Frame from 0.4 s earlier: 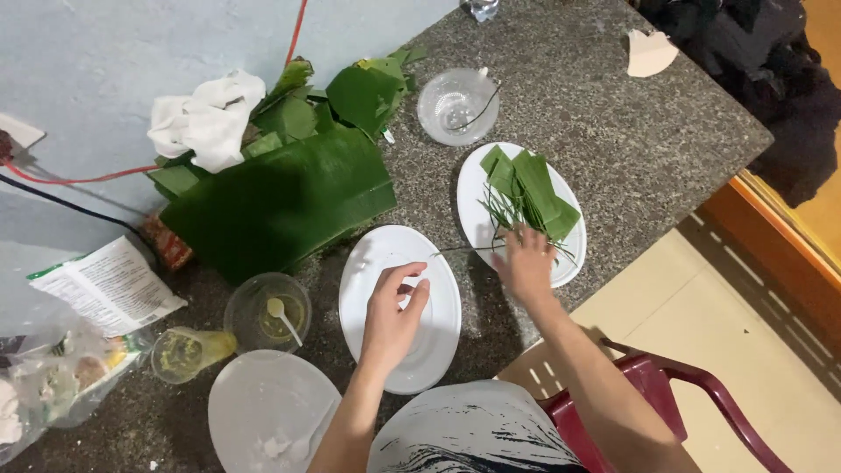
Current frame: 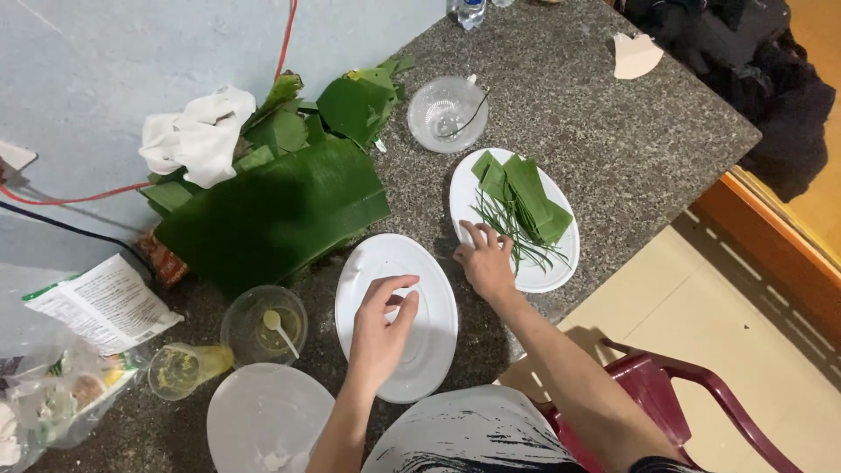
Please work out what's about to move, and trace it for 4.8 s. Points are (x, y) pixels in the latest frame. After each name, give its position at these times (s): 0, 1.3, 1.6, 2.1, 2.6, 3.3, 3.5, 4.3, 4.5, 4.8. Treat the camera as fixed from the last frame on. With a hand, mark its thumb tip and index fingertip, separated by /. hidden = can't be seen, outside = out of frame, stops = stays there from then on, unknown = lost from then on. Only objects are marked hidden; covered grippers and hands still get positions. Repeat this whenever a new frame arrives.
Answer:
thin green banana leaf strip: hidden hidden hidden hidden hidden (553, 251) (579, 262) (601, 280) (596, 286) (584, 276)
left hand: (415, 294)/(418, 277) outside/(279, 472) outside outside outside (525, 380)/(542, 388) (570, 317)/(575, 315) (598, 279)/(596, 270) (597, 285)/(601, 285) (573, 279)/(581, 279)
right hand: (457, 259)/(459, 255) (405, 344)/(399, 319) (401, 367)/(397, 342) (494, 378)/(493, 357) (572, 266)/(578, 260) (560, 262)/(561, 261) (581, 271)/(578, 274) (610, 306)/(593, 282) (601, 285)/(594, 271) (591, 282)/(584, 270)

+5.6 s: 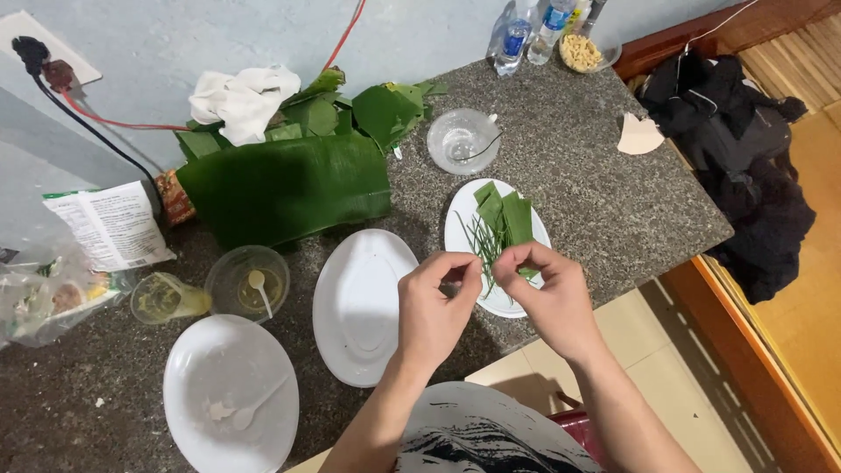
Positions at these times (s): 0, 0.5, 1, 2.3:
thin green banana leaf strip: (488, 276) (488, 278) (351, 281) hidden
left hand: (471, 265)/(480, 269) (476, 266)/(483, 268) (352, 293)/(359, 294) (422, 324)/(390, 300)
right hand: (497, 271)/(493, 267) (499, 263)/(497, 267) (486, 233)/(485, 237) (513, 307)/(512, 281)

